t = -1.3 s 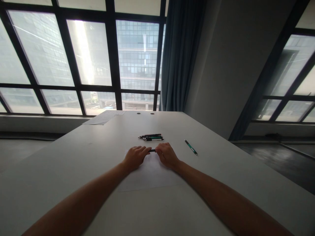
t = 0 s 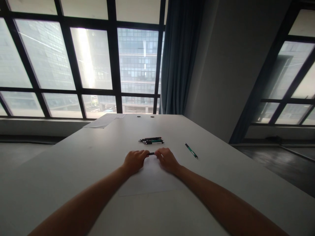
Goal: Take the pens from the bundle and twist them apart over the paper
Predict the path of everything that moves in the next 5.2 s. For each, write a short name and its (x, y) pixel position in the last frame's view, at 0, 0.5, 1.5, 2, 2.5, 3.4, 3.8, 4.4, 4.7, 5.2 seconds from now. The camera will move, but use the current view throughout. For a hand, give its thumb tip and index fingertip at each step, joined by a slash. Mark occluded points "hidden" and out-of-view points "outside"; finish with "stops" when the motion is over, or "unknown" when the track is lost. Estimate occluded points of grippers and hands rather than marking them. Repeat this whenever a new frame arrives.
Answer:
black pen barrel: (146, 155) (146, 155) (143, 154) (142, 154) (142, 155) (141, 156) (141, 155) (135, 158) stops
thin pen ink refill: hidden hidden (154, 152) (154, 152) (154, 153) (154, 154) (153, 152) (151, 155) (149, 155) (148, 154)
small pen tip cone: hidden (157, 153) (159, 152) (162, 147) (167, 148) (168, 149) hidden hidden hidden hidden
right hand: (154, 153)/(155, 155) (153, 155)/(154, 152) (159, 154)/(158, 152) (162, 149)/(161, 148) (169, 149)/(167, 149) (173, 151)/(166, 146) (158, 153)/(156, 152) (157, 154)/(156, 155) (157, 155)/(156, 155) (166, 147)/(165, 147)

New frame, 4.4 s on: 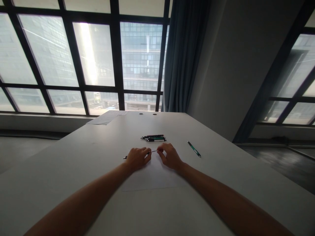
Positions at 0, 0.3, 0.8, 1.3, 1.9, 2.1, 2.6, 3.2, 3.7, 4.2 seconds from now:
thin pen ink refill: (153, 151) (152, 152) (150, 151) (151, 151) (154, 152) (154, 151) (154, 150) (163, 144) (164, 149) hidden
left hand: (151, 154)/(149, 154) (149, 155)/(149, 154) (148, 153)/(148, 153) (149, 153)/(148, 154) (150, 153)/(151, 153) (151, 154)/(152, 152) (150, 152)/(149, 152) (148, 150)/(146, 150) (148, 155)/(149, 154) (147, 152)/(155, 145)
right hand: (159, 151)/(158, 152) (159, 152)/(158, 152) (169, 145)/(168, 145) (167, 147)/(168, 148) (165, 146)/(163, 145) (157, 153)/(156, 153) (162, 150)/(161, 151) (170, 145)/(170, 146) (169, 150)/(170, 152) (158, 152)/(156, 150)

